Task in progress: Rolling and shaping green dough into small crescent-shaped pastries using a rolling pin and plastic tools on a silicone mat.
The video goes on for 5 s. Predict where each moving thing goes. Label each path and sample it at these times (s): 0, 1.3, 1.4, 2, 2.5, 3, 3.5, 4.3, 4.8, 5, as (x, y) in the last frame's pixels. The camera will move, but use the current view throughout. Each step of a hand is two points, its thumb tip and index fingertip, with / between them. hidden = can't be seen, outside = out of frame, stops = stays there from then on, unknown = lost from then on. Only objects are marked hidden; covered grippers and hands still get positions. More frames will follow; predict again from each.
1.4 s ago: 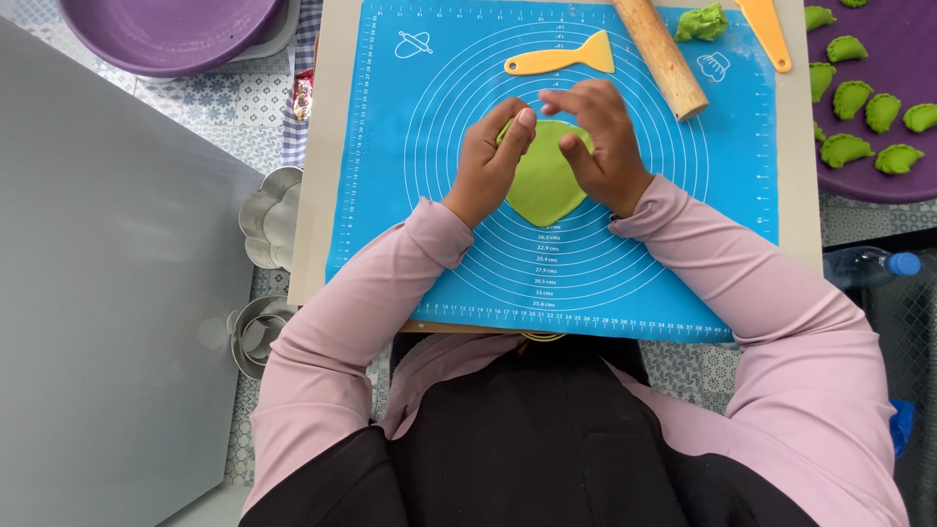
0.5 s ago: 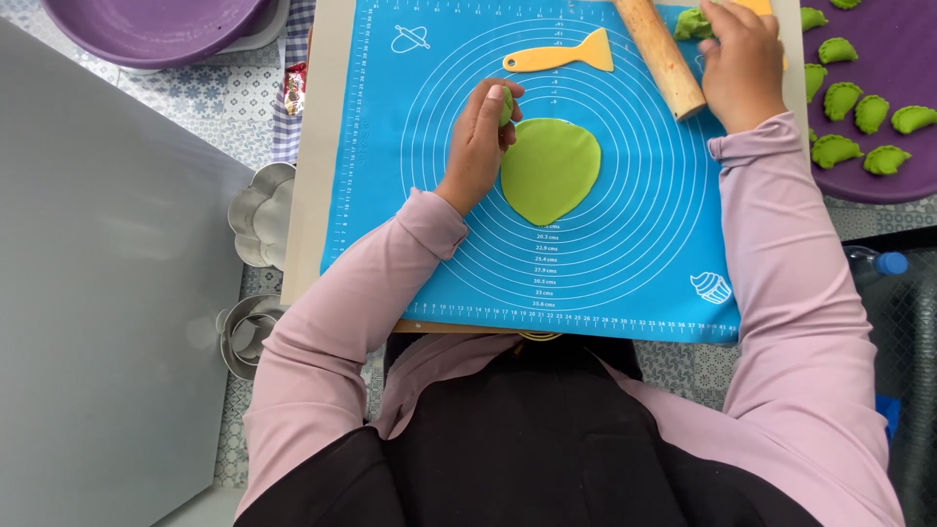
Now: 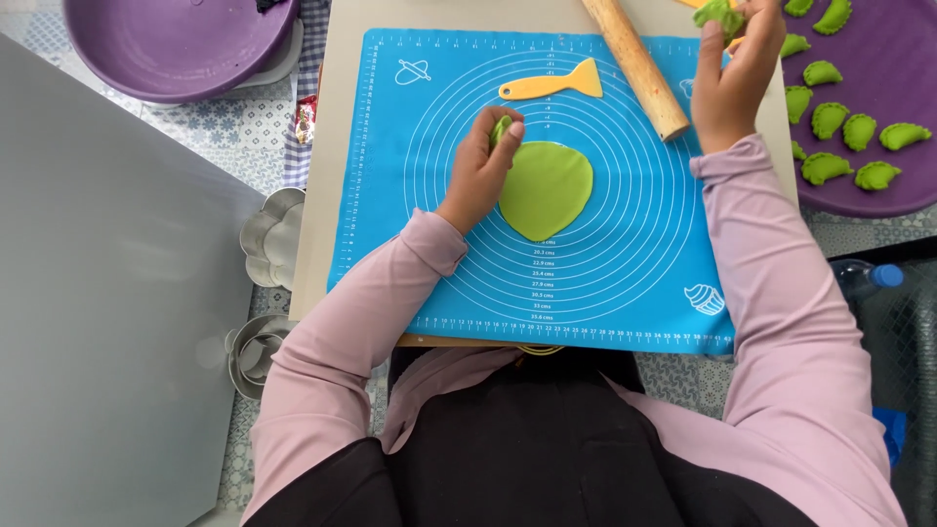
small green dough filling piece: (502, 130) (532, 155) (519, 142) (513, 147) (526, 147) hidden hidden (547, 154) (554, 162) (560, 181)
rough green dough lump: (717, 16) (670, 45) (666, 47) (685, 94) stops
left hand: (519, 128)/(523, 126) (535, 159)/(541, 167) (527, 150)/(529, 161) (525, 144)/(525, 167) (537, 145)/(547, 151) (542, 157)/(553, 122) (542, 157)/(560, 162) (551, 170)/(555, 157) (535, 160)/(547, 169) (550, 175)/(556, 176)
right hand: (711, 25)/(730, 1) (615, 84)/(611, 77) (661, 55)/(657, 42) (660, 55)/(671, 30) (517, 177)/(523, 125) (527, 178)/(531, 152) (542, 191)/(527, 144) (557, 174)/(528, 116) (539, 189)/(527, 132) (535, 196)/(516, 144)

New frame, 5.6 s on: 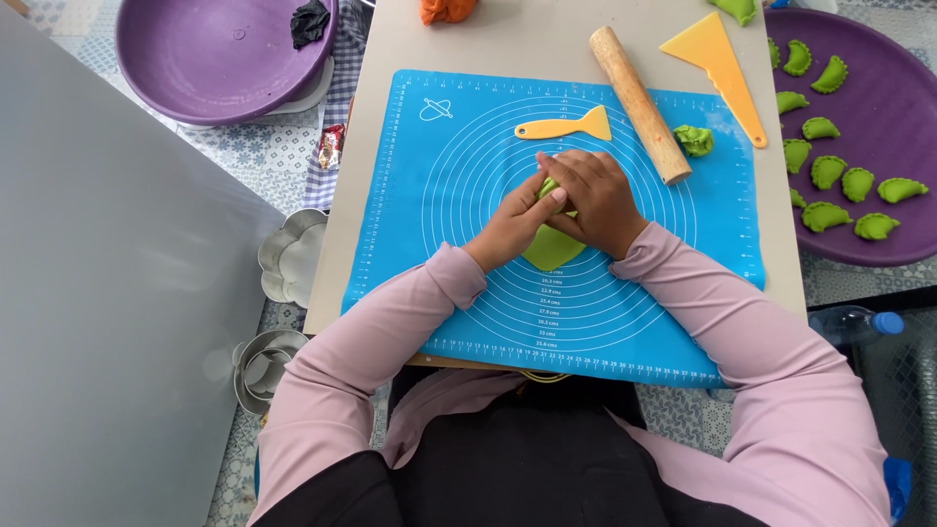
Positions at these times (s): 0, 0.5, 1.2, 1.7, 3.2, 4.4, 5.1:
small green dough filling piece: (552, 192) (573, 183) (570, 184) (568, 178) (558, 190) hidden (603, 203)
left hand: (555, 194)/(568, 167) (564, 189)/(573, 205) (551, 201)/(570, 190) (556, 208)/(572, 175) (545, 173)/(547, 180) (531, 168)/(532, 216) (589, 181)/(563, 142)
right hand: (534, 211)/(539, 158) (570, 192)/(545, 174) (560, 184)/(545, 173) (556, 201)/(544, 145) (559, 211)/(540, 160) (560, 205)/(540, 160) (654, 137)/(610, 84)

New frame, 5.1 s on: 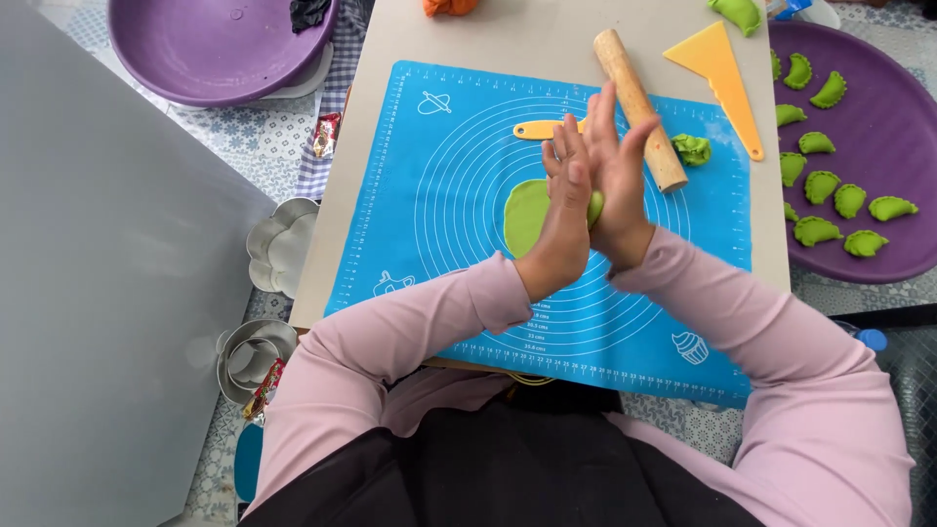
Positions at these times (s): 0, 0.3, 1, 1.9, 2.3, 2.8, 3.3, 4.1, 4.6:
small green dough filling piece: (594, 208) (578, 208) (535, 194) (560, 178) (545, 203) (516, 180) (531, 179) (551, 177) (566, 178)
left hand: (582, 185)/(558, 143) (594, 183)/(574, 138) (517, 136)/(557, 143) (568, 179)/(578, 165) (550, 154)/(578, 186) (501, 129)/(524, 188) (541, 149)/(532, 178) (545, 160)/(563, 142) (553, 157)/(569, 137)
right hand: (648, 143)/(607, 87) (610, 147)/(591, 107) (516, 224)/(541, 153) (539, 194)/(552, 153) (530, 202)/(535, 193) (519, 232)/(532, 166) (524, 223)/(531, 169) (532, 202)/(549, 149) (550, 205)/(558, 154)

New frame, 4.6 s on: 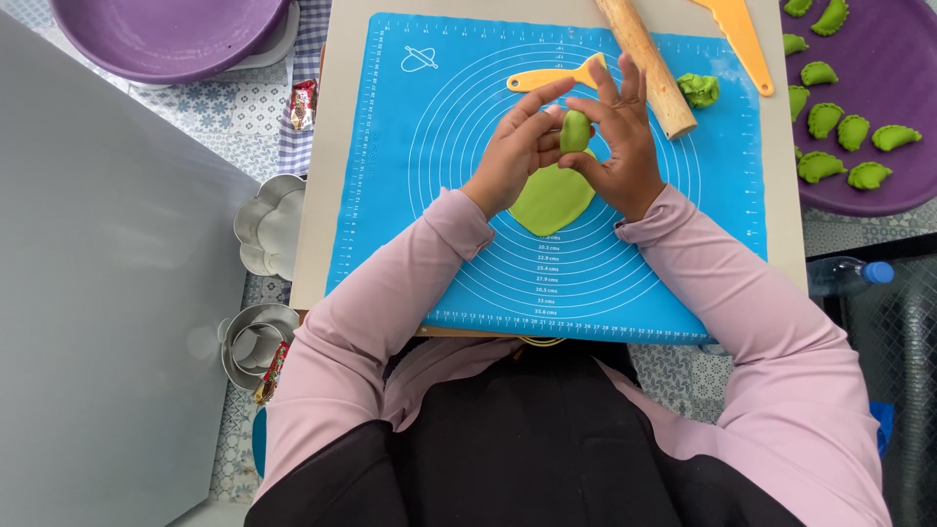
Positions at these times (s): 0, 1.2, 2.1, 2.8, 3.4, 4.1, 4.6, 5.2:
flat green dough wrapper: (552, 195) (552, 195) (552, 195) (552, 195) (552, 195) (557, 163) (576, 157) (568, 157)
small green dough filling piece: (575, 132) (559, 120) (552, 175) (547, 173) (542, 179) hidden hidden hidden
left hand: (560, 109)/(575, 86) (542, 109)/(563, 90) (526, 162)/(541, 157) (521, 163)/(543, 157) (524, 167)/(547, 165) (552, 176)/(555, 165) (553, 137)/(551, 137) (551, 130)/(548, 133)
right hand: (559, 162)/(565, 105) (555, 137)/(561, 103) (557, 179)/(553, 165) (553, 178)/(555, 170) (533, 218)/(555, 197) (570, 155)/(577, 162) (578, 137)/(576, 136) (581, 146)/(585, 149)

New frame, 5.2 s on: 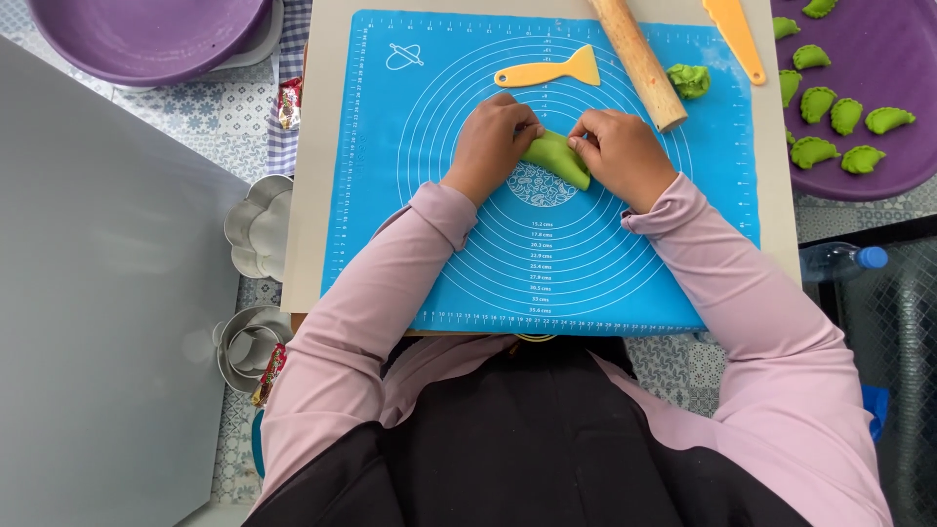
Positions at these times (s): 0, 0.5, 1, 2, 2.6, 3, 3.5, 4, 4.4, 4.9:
flat green dough wrapper: (555, 157) (556, 158) (557, 156) (553, 159) (555, 159) (548, 155) (531, 217) (543, 225) stops
small yellow plastic scraper: (550, 72) (550, 72) (550, 72) (550, 72) (550, 72) (550, 72) (550, 72) (550, 72) (546, 105) (545, 104)
left hand: (541, 125)/(538, 128) (538, 129)/(539, 123) (537, 141)/(544, 116) (524, 137)/(522, 131) (531, 144)/(526, 130) (530, 143)/(522, 149) (501, 195)/(493, 198) (516, 228)/(540, 183) (518, 248)/(544, 175) (523, 261)/(553, 177)
right hand: (572, 140)/(576, 144) (590, 153)/(580, 133) (546, 207)/(591, 155) (575, 147)/(588, 150) (573, 139)/(576, 130) (576, 130)/(579, 120) (542, 139)/(537, 121) (542, 114)/(536, 69) (546, 104)/(543, 83) (549, 106)/(543, 85)

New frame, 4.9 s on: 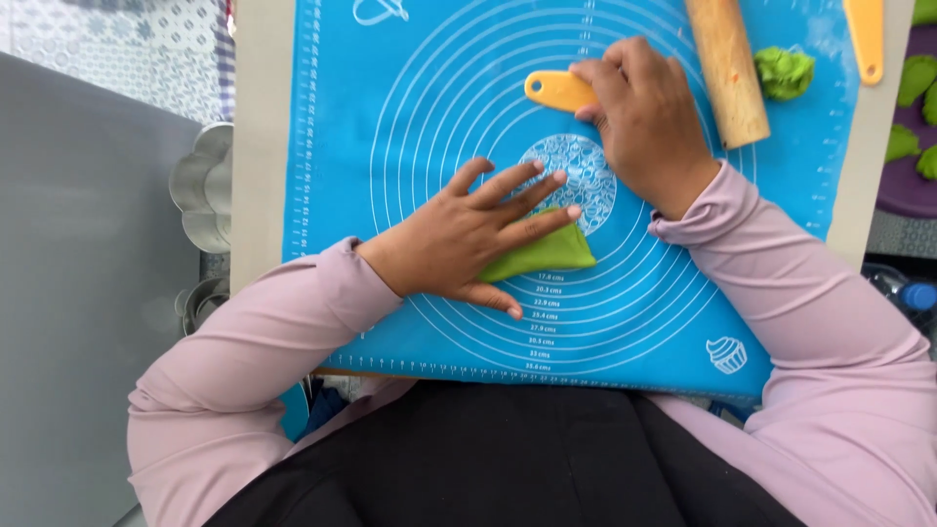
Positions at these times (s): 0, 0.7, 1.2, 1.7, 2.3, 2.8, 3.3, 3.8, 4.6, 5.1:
small yellow plastic scraper: (577, 92) (574, 97) (723, 168) (633, 244) (620, 267) (605, 226) (593, 226) (592, 222) (572, 248) (532, 213)
left hand: (521, 323)/(574, 217) (555, 328)/(582, 260) (539, 324)/(578, 249) (542, 285)/(551, 226) (544, 232)/(550, 219) (520, 145)/(547, 152) (526, 150)/(549, 158) (530, 148)/(553, 157) (525, 139)/(550, 149) (506, 116)/(541, 137)
right hand: (582, 96)/(579, 64) (574, 112)/(583, 58) (706, 160)/(735, 122) (596, 254)/(639, 230) (584, 247)/(608, 254) (580, 244)/(589, 215) (569, 236)/(570, 216) (564, 227)/(567, 211) (544, 251)/(548, 230) (514, 220)/(510, 214)

